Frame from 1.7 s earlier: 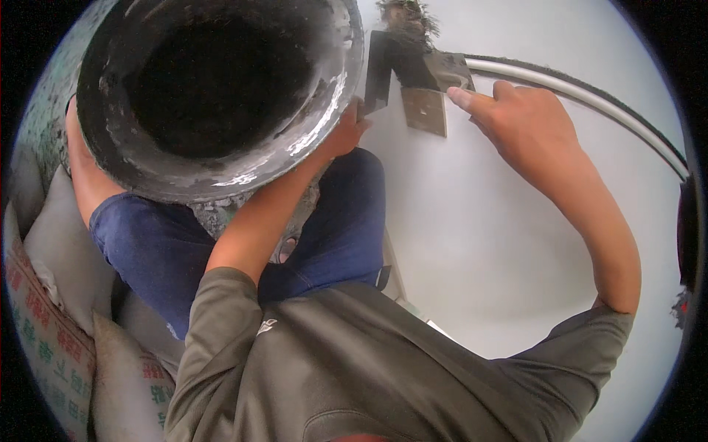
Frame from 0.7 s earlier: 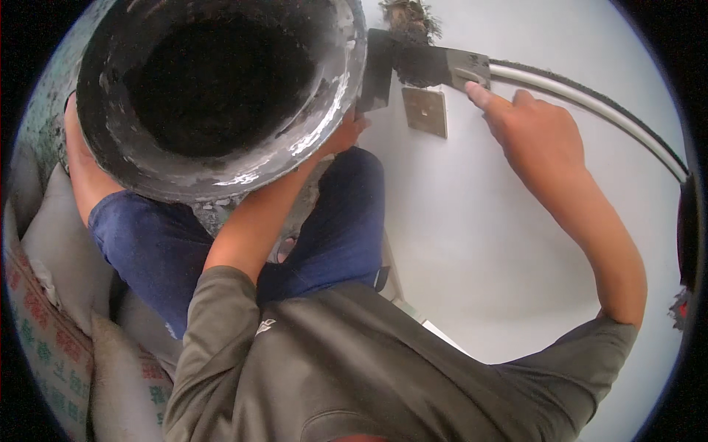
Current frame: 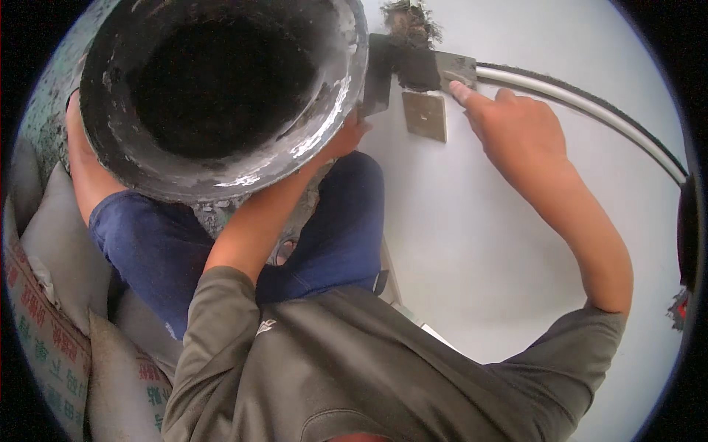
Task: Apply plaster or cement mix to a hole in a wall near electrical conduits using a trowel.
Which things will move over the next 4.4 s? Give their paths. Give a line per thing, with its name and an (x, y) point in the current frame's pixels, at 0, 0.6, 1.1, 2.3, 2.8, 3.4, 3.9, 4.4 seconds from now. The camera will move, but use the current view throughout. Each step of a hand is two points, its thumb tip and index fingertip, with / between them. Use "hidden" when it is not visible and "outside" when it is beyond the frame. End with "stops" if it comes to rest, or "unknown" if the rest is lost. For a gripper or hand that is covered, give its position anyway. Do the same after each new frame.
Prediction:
narrow steel trowel with mortar-darkened tip: (448, 72) (445, 58) (463, 37) (471, 84) (443, 83) (473, 84) (424, 83) (428, 59)
wide steel trowel with wooden handle: (375, 88) (382, 85) (388, 80) (385, 82) (379, 81) (380, 82) (369, 60) (372, 25)
left hand: (365, 123)/(354, 103) (377, 122)/(363, 107) (388, 120)/(372, 102) (376, 119)/(363, 103) (365, 116)/(355, 98) (363, 119)/(351, 99) (347, 104)/(330, 76) (322, 101)/(312, 77)
right hand: (490, 113)/(463, 87) (486, 98)/(462, 76) (510, 61)/(492, 36) (527, 131)/(496, 100) (490, 129)/(464, 102) (525, 133)/(502, 108) (466, 132)/(445, 115) (479, 115)/(448, 91)

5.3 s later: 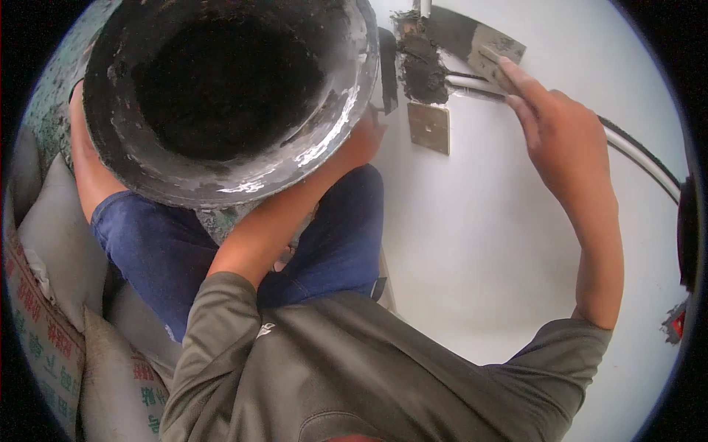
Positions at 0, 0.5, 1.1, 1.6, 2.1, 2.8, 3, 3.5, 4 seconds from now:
narrow steel trowel with mortar-darkened tip: (482, 49) (470, 65) (457, 43) (469, 97) (486, 103) (483, 106) (459, 92) (461, 94) (519, 113)
wide steel trowel with wooden handle: (388, 86) (391, 85) (381, 85) (376, 87) (374, 90) (376, 90) (379, 93) (374, 91) (373, 94)
left hand: (380, 126)/(367, 109) (382, 124)/(369, 107) (370, 121)/(361, 103) (367, 122)/(357, 102) (367, 126)/(355, 108) (365, 125)/(355, 106) (372, 129)/(362, 112) (364, 125)/(355, 110) (369, 126)/(359, 118)
right hand: (523, 101)/(507, 62) (502, 105)/(492, 78) (485, 52)/(474, 41) (497, 147)/(489, 118) (527, 166)/(518, 127) (524, 154)/(505, 121) (499, 137)/(484, 108) (505, 130)/(496, 127) (558, 176)/(544, 136)

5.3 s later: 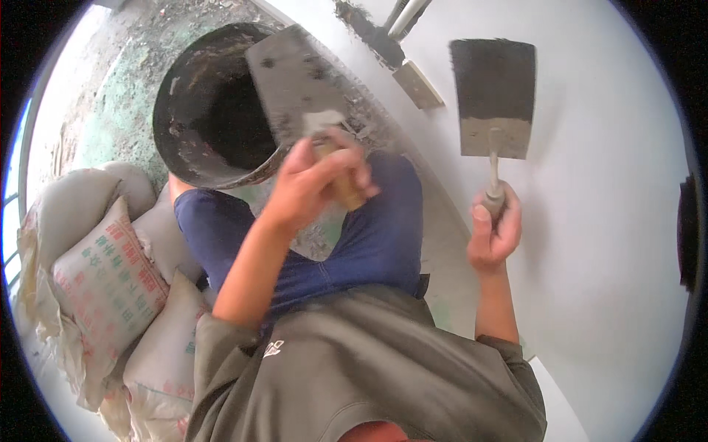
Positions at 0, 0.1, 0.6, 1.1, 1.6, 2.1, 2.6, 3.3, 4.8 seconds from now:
narrow steel trowel with mortar-darkened tip: (493, 124) (478, 119) (532, 149) (410, 128) (395, 125) (394, 128) (394, 130) (392, 84) (342, 80)
wide steel trowel with wooden handle: (308, 110) (270, 120) (236, 112) (344, 135) (357, 130) (364, 133) (362, 133) (193, 167) (201, 163)
left hand: (345, 152)/(348, 141) (282, 155)/(284, 150) (249, 157)/(252, 151) (347, 161)/(343, 157) (361, 154)/(356, 150) (362, 160)/(355, 151) (364, 163)/(357, 158) (215, 191)/(206, 186) (213, 195)/(215, 189)
right hand: (482, 205)/(495, 181) (468, 198)/(487, 177) (529, 225)/(548, 200) (423, 175)/(426, 151) (400, 160)/(406, 141) (396, 161)/(401, 144) (401, 161)/(408, 147) (412, 148)/(415, 116) (371, 145)/(373, 113)

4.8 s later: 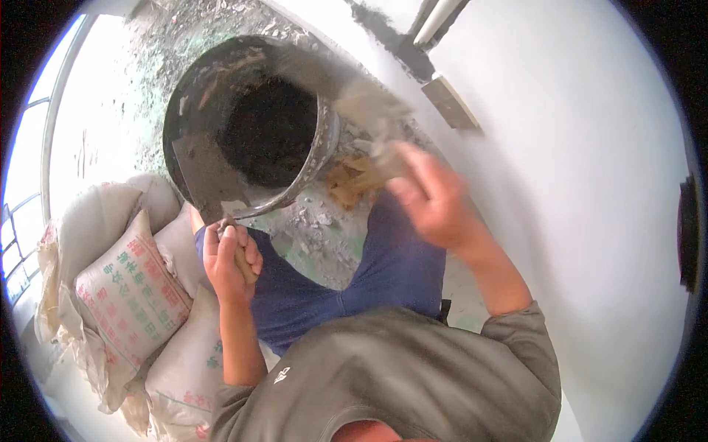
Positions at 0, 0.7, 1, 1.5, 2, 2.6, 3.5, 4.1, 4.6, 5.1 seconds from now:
narrow steel trowel with mortar-darkened tip: (361, 104) (343, 84) (341, 83) (351, 88) (340, 93) (355, 111) (358, 106) (360, 101) (376, 109) (409, 129)
wide steel trowel with wooden handle: (215, 193) (187, 184) (189, 184) (186, 185) (185, 185) (185, 184) (186, 184) (185, 183) (190, 180) (193, 178)
left hand: (229, 226)/(231, 218) (216, 211)/(211, 202) (217, 211)/(210, 200) (215, 213)/(210, 203) (215, 212)/(210, 204) (214, 210)/(211, 209) (213, 209)/(211, 208) (213, 210)/(210, 208) (216, 208)/(212, 197) (212, 202)/(212, 201)
right hand: (396, 180)/(398, 143) (351, 87)/(341, 90) (352, 83)/(343, 88) (364, 85)/(355, 88) (349, 91)/(343, 101) (378, 121)/(378, 118) (372, 110)/(372, 116) (369, 120)/(373, 113) (394, 139)/(400, 123) (432, 181)/(439, 159)

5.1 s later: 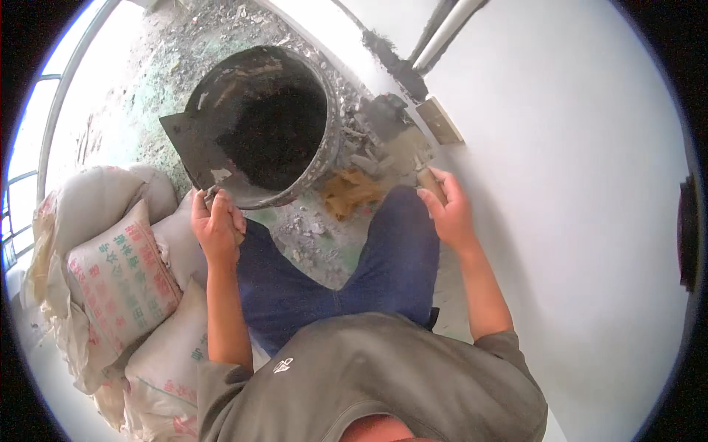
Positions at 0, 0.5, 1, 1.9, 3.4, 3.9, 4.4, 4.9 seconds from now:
narrow steel trowel with mortar-darkened tip: (404, 144) (409, 154) (413, 162) (429, 158) (417, 112) (402, 87) (399, 77) (390, 82)
wide steel trowel with wooden handle: (207, 166) (322, 161) (366, 148) (366, 154) (377, 75) (379, 72) (389, 74) (383, 81)
left hand: (221, 191)/(221, 190) (339, 197)/(337, 199) (385, 180)/(381, 184) (381, 190)/(377, 190) (401, 95)/(397, 95) (396, 95)/(389, 93) (401, 105)/(395, 102) (394, 107)/(387, 103)
right hand: (422, 191)/(429, 173) (430, 235)/(444, 197) (427, 234)/(433, 203) (445, 228)/(448, 193) (431, 176)/(429, 138) (399, 141)/(404, 124) (397, 134)/(396, 135) (384, 129)/(386, 130)

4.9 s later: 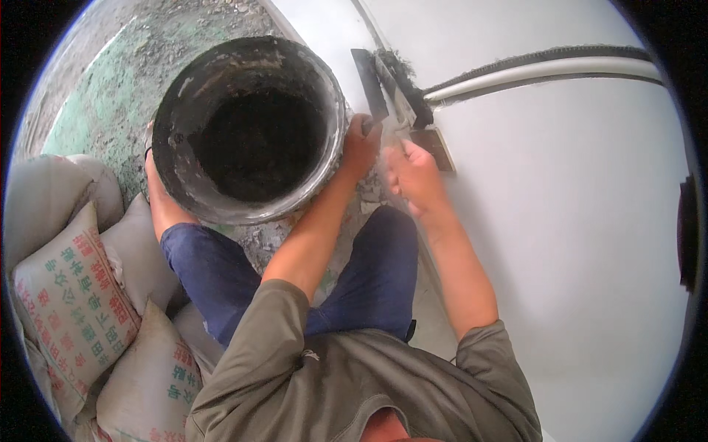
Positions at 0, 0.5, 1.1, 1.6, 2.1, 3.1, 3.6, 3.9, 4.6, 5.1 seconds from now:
narrow steel trowel with mortar-darkened tip: (398, 105) (395, 88) (414, 103) (400, 102) (421, 96) (409, 100) (403, 103) (408, 107) (402, 105) (417, 101)
wide steel trowel with wooden handle: (373, 97) (369, 90) (374, 98) (368, 110) (371, 146) (357, 175) (353, 176) stops
left hand: (380, 125)/(372, 120) (381, 130)/(372, 123) (381, 128)/(373, 126) (374, 143)/(367, 138) (368, 182)/(361, 176) (358, 199)/(353, 189) (352, 194)/(345, 188) stops
right hand: (385, 149)/(384, 151) (373, 129)/(373, 132) (407, 150)/(405, 137) (392, 142)/(388, 137) (415, 143)/(415, 131) (386, 141)/(387, 141) (379, 138)/(378, 141) (383, 152)/(384, 152) (376, 146)/(383, 138) (400, 147)/(409, 132)

